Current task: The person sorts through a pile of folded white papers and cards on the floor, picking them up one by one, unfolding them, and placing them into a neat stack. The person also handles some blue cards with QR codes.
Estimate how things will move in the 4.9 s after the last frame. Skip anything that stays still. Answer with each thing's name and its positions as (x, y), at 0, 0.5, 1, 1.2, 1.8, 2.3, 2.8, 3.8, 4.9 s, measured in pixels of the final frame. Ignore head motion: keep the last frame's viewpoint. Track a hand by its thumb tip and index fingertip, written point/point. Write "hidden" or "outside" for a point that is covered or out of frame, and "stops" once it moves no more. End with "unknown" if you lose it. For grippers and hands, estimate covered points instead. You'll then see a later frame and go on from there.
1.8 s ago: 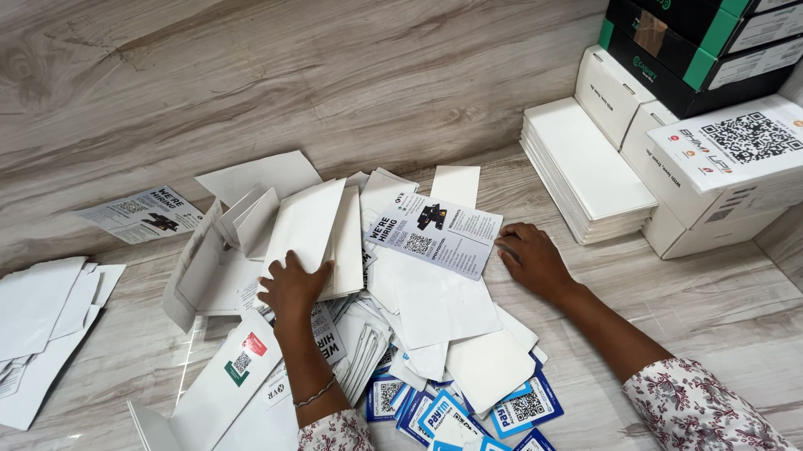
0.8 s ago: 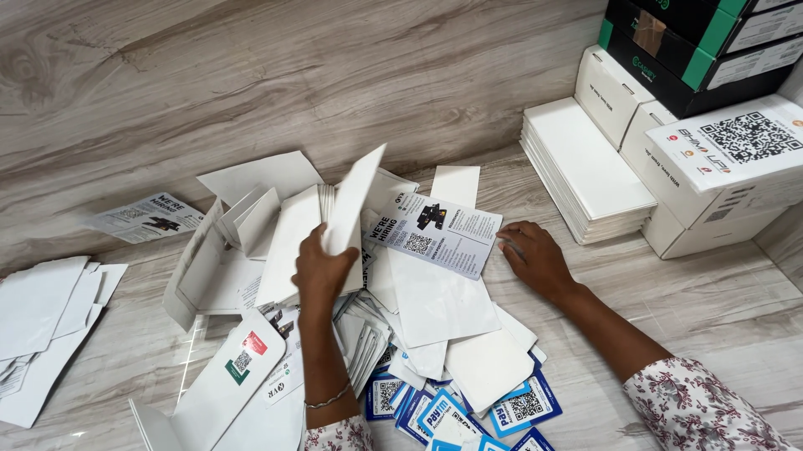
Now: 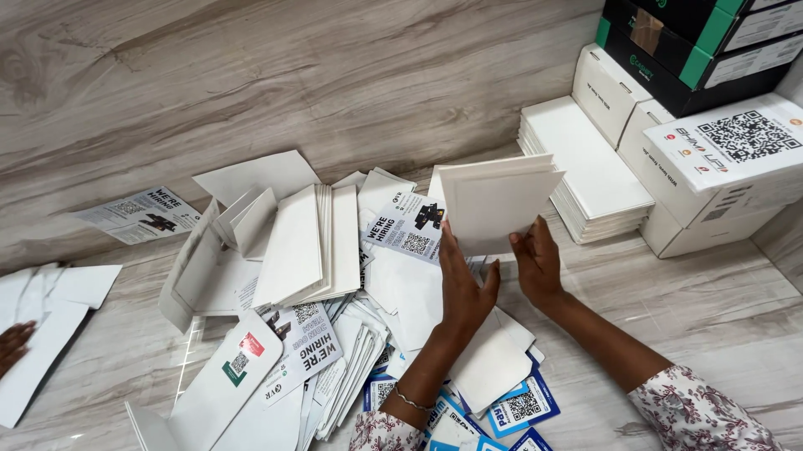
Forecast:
bunch of white envelopes: (497, 204) (515, 212) (478, 187) (476, 185) (490, 186) (485, 186) (486, 177) (582, 153) (582, 154)
left hand: (496, 263)/(442, 224) (474, 257)/(473, 235) (478, 253)/(480, 249) (479, 253)/(479, 244) (477, 255)/(477, 244) (476, 256)/(475, 246) (480, 257)/(478, 241) (492, 263)/(488, 245) (492, 263)/(492, 252)
right hand: (513, 232)/(515, 207) (507, 237)/(532, 200) (474, 274)/(521, 206) (476, 272)/(520, 208) (478, 268)/(524, 203) (477, 272)/(519, 204) (480, 262)/(524, 200) (572, 197)/(582, 183) (571, 198)/(583, 182)

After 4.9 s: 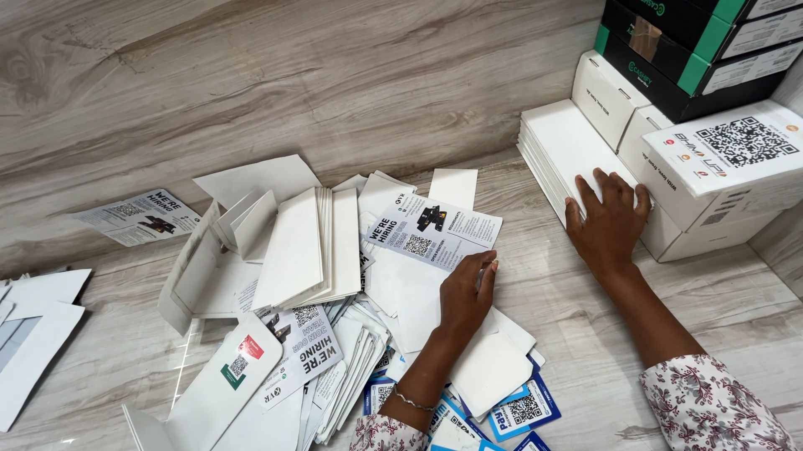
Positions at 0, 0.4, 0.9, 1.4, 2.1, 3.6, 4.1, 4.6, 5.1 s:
bunch of white envelopes: (291, 248) (291, 248) (291, 248) (292, 241) (299, 242) (299, 242) (305, 242) (305, 242) (359, 209)
left hand: (493, 265)/(493, 254) (493, 265)/(493, 254) (438, 240)/(433, 227) (329, 260)/(285, 255) (333, 269)/(314, 266) (330, 265)/(287, 259) (342, 281)/(307, 272) (337, 272)/(303, 262) (372, 267)/(330, 228)
right hand: (570, 201)/(582, 185) (569, 204)/(581, 184) (571, 209)/(582, 183) (553, 214)/(558, 186) (508, 252)/(505, 246) (507, 255)/(504, 247) stops

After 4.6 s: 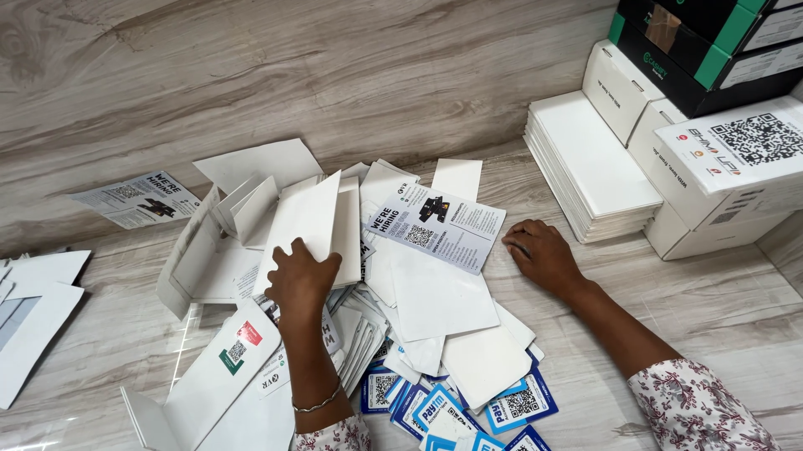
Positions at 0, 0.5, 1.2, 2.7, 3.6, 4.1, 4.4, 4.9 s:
bunch of white envelopes: (305, 231) (359, 199) (524, 165) (481, 190) (586, 150) (585, 147) (598, 152) (598, 152)
left hand: (337, 261)/(303, 250) (373, 257)/(330, 216) (513, 260)/(448, 204) (487, 255)/(478, 246) (480, 250)/(476, 237) (482, 251)/(479, 240) (486, 255)/(481, 240) (313, 243)/(275, 242)
right hand: (508, 250)/(506, 240) (505, 245)/(501, 239) (514, 231)/(512, 209) (475, 278)/(522, 206) (582, 199)/(602, 180) (573, 197)/(592, 176) (538, 219)/(534, 206) (503, 260)/(496, 252)

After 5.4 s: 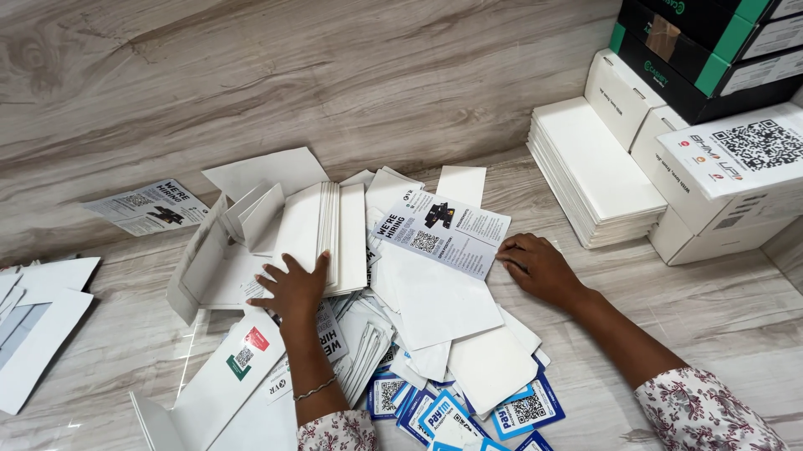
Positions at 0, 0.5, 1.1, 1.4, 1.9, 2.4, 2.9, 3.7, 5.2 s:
bunch of white envelopes: (295, 236) (301, 236) (311, 235) (316, 231) (340, 226) (446, 227) (531, 183) (507, 189) (588, 152)
left hand: (326, 257)/(282, 257) (329, 261)/(291, 255) (343, 266)/(309, 252) (350, 266)/(308, 246) (345, 271)/(319, 244) (459, 286)/(436, 254) (520, 276)/(470, 226) (489, 260)/(490, 256) (489, 264)/(491, 257)
right hand: (506, 267)/(499, 260) (505, 267)/(498, 261) (506, 268)/(498, 261) (505, 267)/(498, 261) (505, 267)/(498, 260) (508, 247)/(493, 238) (526, 236)/(531, 212) (486, 273)/(542, 210) (583, 197)/(593, 179)

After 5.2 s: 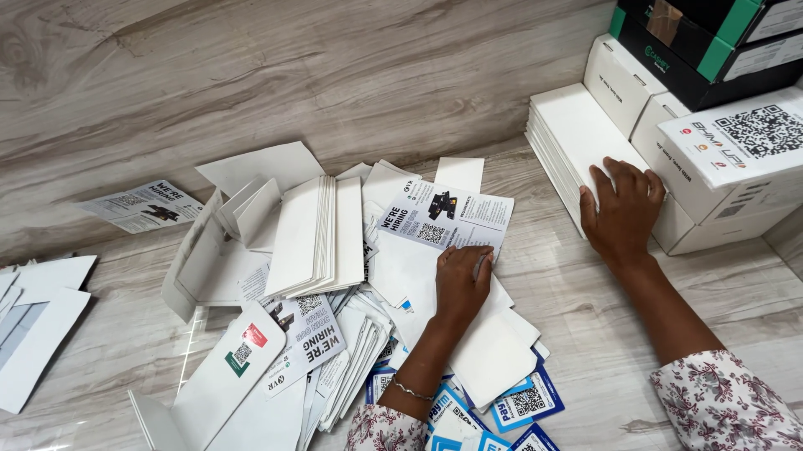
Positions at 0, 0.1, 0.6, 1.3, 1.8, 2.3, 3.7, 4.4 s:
bunch of white envelopes: (294, 236) (294, 236) (294, 236) (296, 232) (299, 232) (308, 232) (511, 204) (512, 201)
left hand: (489, 258)/(491, 251) (489, 257)/(491, 250) (483, 257)/(481, 244) (318, 249)/(278, 259) (325, 252)/(285, 255) (343, 260)/(300, 254) (485, 267)/(488, 241) (488, 264)/(471, 223)
right hand: (584, 190)/(595, 171) (580, 202)/(585, 182) (493, 274)/(488, 240) (496, 272)/(491, 258) (497, 273)/(492, 258) (497, 273)/(492, 260) (522, 234)/(532, 203) (514, 252)/(541, 208)

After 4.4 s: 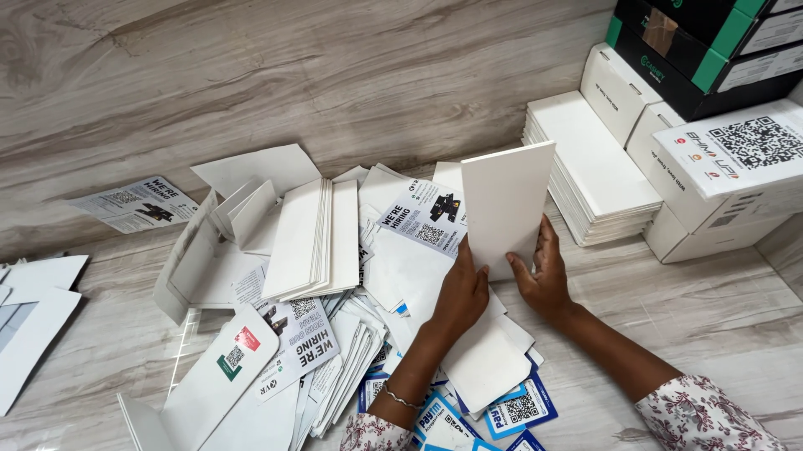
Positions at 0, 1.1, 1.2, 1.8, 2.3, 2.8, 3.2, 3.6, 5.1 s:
bunch of white envelopes: (506, 208) (508, 203) (509, 204) (485, 196) (482, 195) (483, 195) (492, 195) (493, 192) (591, 152)
left hand: (484, 270)/(467, 229) (488, 286)/(494, 249) (489, 286)/(493, 252) (486, 288)/(483, 256) (486, 286)/(483, 258) (485, 287)/(482, 255) (486, 285)/(483, 253) (489, 286)/(483, 249) (498, 282)/(496, 260)
right hand: (510, 257)/(536, 214) (486, 282)/(530, 214) (486, 282)/(531, 214) (484, 282)/(519, 217) (485, 283)/(517, 216) (483, 283)/(519, 218) (484, 283)/(521, 216) (486, 280)/(534, 212) (550, 215)/(553, 192)

